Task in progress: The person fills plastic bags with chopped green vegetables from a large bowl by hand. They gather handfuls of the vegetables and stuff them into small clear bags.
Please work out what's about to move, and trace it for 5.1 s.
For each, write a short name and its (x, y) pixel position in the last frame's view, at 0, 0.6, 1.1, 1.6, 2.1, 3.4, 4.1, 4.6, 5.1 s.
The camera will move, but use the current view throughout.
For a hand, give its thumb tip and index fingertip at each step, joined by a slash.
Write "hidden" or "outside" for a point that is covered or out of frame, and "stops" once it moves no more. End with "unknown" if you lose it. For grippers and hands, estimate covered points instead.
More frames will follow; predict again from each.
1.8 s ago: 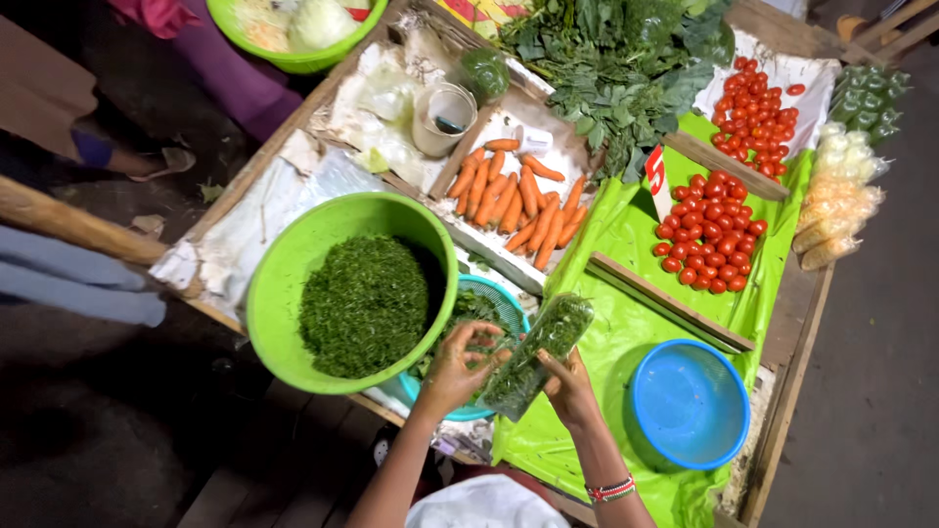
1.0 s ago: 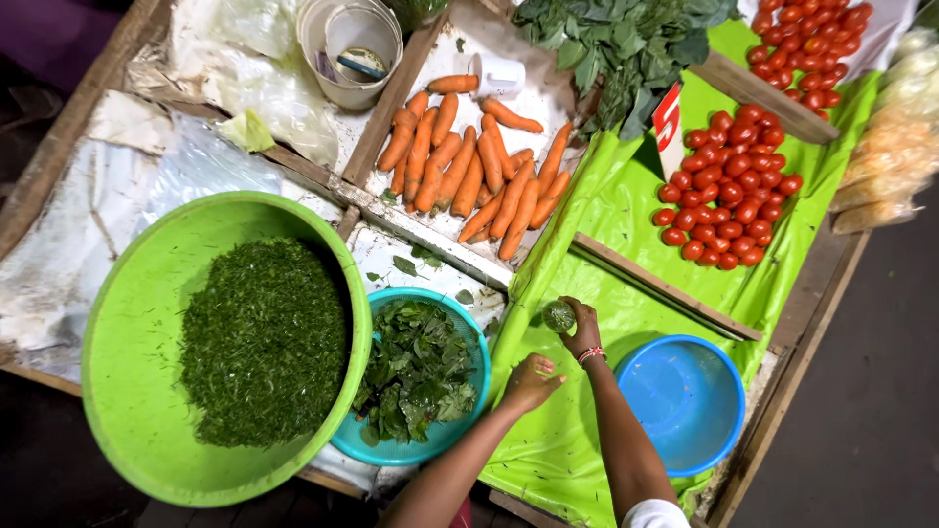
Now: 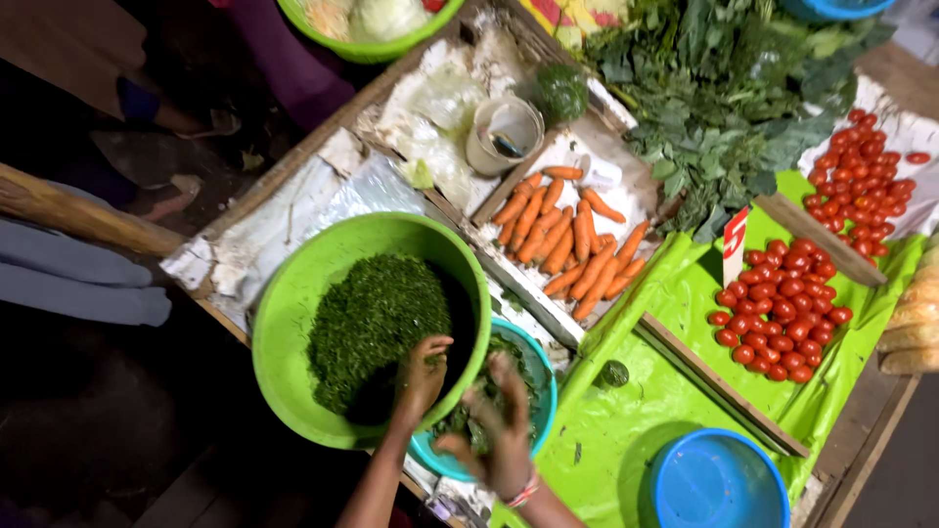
small clear plastic bag: hidden hidden hidden hidden (358, 260) (414, 345) (418, 322) (395, 357) (394, 357)
left hand: (445, 357)/(451, 339) (419, 334)/(407, 315) (404, 268)/(395, 251) (374, 289)/(373, 282) (373, 267)/(366, 241) (323, 350)/(328, 349) (326, 309)/(331, 312) (387, 331)/(383, 333) (379, 342)/(381, 335)
right hand: (445, 444)/(471, 397) (398, 345)/(416, 298) (420, 182)/(422, 163) (430, 113)/(436, 110) (372, 267)/(368, 257) (524, 325)/(514, 311) (507, 322)/(517, 297) (394, 354)/(400, 342) (419, 345)/(414, 337)

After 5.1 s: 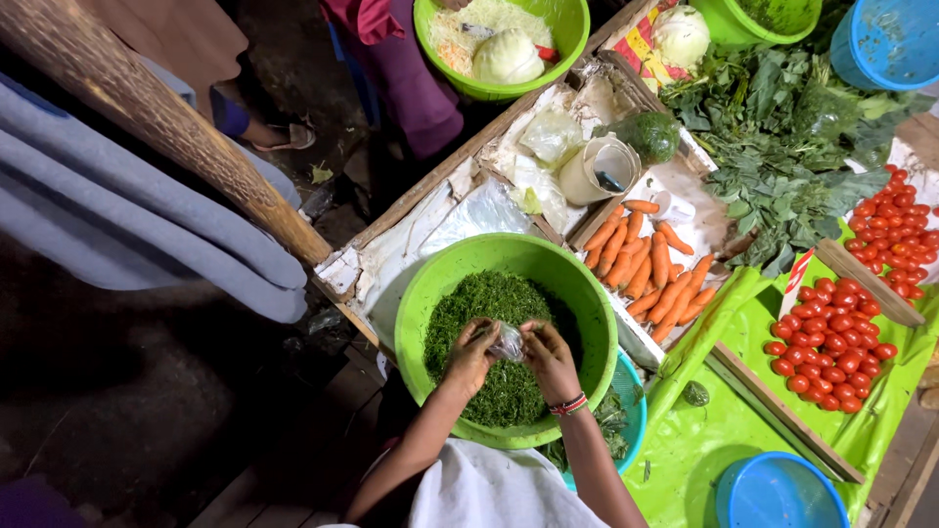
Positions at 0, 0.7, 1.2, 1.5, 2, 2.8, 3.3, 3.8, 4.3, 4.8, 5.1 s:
small clear plastic bag: (506, 343) (471, 335) (467, 335) (467, 339) (454, 335) (456, 331) (465, 329) (481, 325) (486, 308) (461, 312) (483, 313)
left hand: (497, 328)/(494, 325) (465, 321)/(465, 319) (460, 322)/(459, 320) (458, 324)/(457, 320) (442, 320)/(445, 317) (444, 318)/(446, 317) (448, 318)/(451, 322) (481, 317)/(486, 315) (484, 331)/(498, 324) (489, 322)/(494, 317) (507, 336)/(513, 334)
right hand: (529, 335)/(524, 328) (512, 373)/(505, 367) (518, 352)/(514, 342) (522, 351)/(506, 333) (490, 336)/(480, 317) (498, 307)/(493, 293) (517, 307)/(516, 289) (529, 350)/(527, 323) (512, 344)/(517, 329) (498, 333)/(508, 324) (504, 332)/(528, 321)

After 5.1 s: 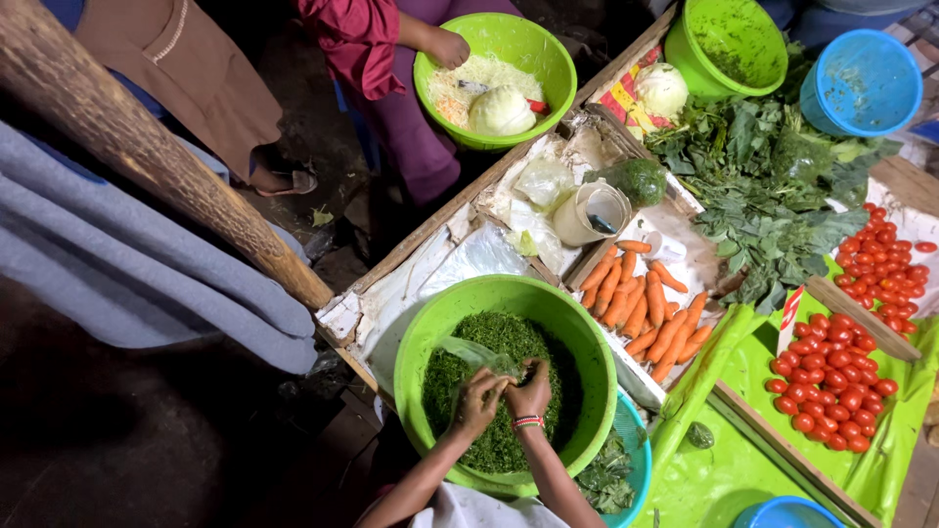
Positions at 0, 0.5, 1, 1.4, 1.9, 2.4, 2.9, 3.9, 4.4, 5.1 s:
small clear plastic bag: (480, 358) (483, 358) (483, 351) (497, 370) (503, 356) (487, 366) (466, 392) (450, 381) (447, 381) (445, 364)
left hand: (504, 381)/(511, 378) (507, 382)/(516, 371) (492, 366)/(500, 367) (485, 361)/(486, 355) (489, 347)/(491, 339) (477, 365)/(478, 360) (459, 369)/(461, 369) (432, 361)/(435, 361) (430, 362)/(432, 362) (428, 357)/(430, 353)
right hand: (502, 377)/(525, 365) (508, 370)/(527, 365) (499, 379)/(520, 354) (507, 372)/(517, 363) (522, 353)/(524, 338) (503, 362)/(506, 358) (499, 380)/(496, 376) (497, 369)/(496, 353) (483, 365)/(480, 344) (508, 361)/(518, 343)

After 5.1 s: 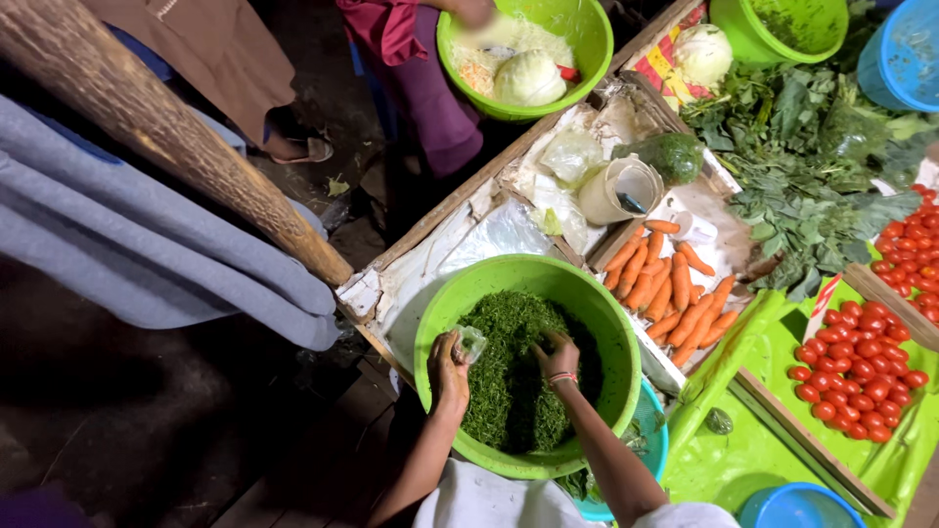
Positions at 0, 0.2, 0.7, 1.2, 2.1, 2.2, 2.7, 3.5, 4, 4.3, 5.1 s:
small clear plastic bag: (468, 345) (482, 338) (489, 336) (496, 341) (491, 338) (486, 336) (510, 345) (491, 344) (492, 346) stops
left hand: (451, 336)/(452, 332) (473, 332)/(475, 330) (504, 351)/(511, 344) (524, 362)/(527, 357) (512, 360)/(514, 357) (504, 347)/(506, 343) (498, 327)/(499, 322) (486, 326)/(482, 331) (486, 330)/(485, 336) (488, 333)/(485, 340) (492, 336)/(488, 340)
right hand: (531, 344)/(542, 326) (553, 359)/(559, 342) (529, 382)/(529, 354) (531, 370)/(541, 357) (515, 351)/(532, 324) (525, 357)/(530, 339) (523, 358)/(521, 344) (520, 392)/(524, 373) (553, 370)/(548, 369) (544, 375)/(540, 358) (544, 416)/(541, 392)

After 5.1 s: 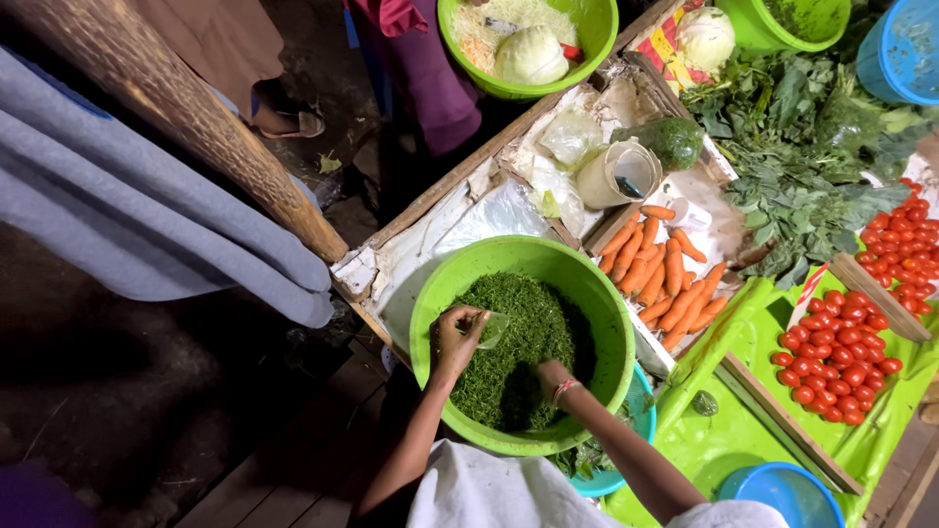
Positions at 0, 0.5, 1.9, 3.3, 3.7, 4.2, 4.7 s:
small clear plastic bag: (491, 329) (494, 331) (479, 325) (483, 322) (501, 326) (486, 304) (507, 310)
left hand: (487, 314)/(483, 318) (491, 314)/(486, 322) (498, 329)/(502, 328) (510, 330)/(512, 327) (485, 315)/(485, 311) (470, 287)/(467, 282) (491, 294)/(490, 292)
right hand: (536, 394)/(533, 371) (525, 390)/(520, 356) (530, 358)/(532, 335) (530, 331)/(534, 311) (521, 341)/(518, 325) (503, 317)/(501, 304) (527, 321)/(525, 310)

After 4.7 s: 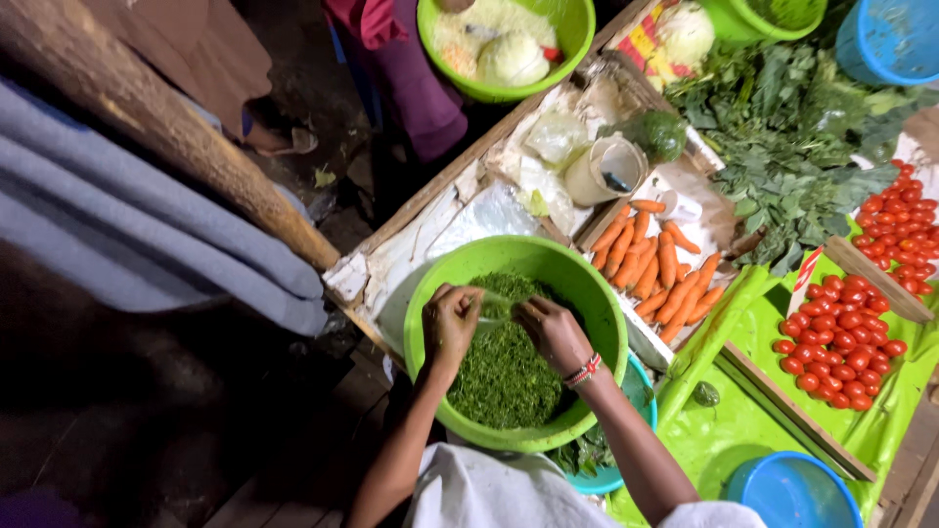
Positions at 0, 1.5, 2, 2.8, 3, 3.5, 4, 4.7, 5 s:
small clear plastic bag: (496, 309) (498, 322) (506, 326) (475, 327) (471, 331) (487, 330) (503, 321) (497, 333) (502, 322)
handful of chopped greens: hidden (556, 358) (551, 334) hidden hidden hidden hidden hidden hidden
left hand: (480, 296)/(479, 293) (486, 313)/(486, 313) (495, 316)/(495, 313) (504, 325)/(503, 321) (495, 321)/(495, 318) (477, 307)/(474, 301) (481, 305)/(481, 302) stops
right hand: (514, 319)/(512, 309) (547, 361)/(549, 348) (569, 347)/(569, 332) (509, 324)/(526, 284) (531, 326)/(535, 303) (498, 354)/(499, 344) (526, 342)/(525, 332) (521, 343)/(520, 335) (606, 349)/(598, 353)

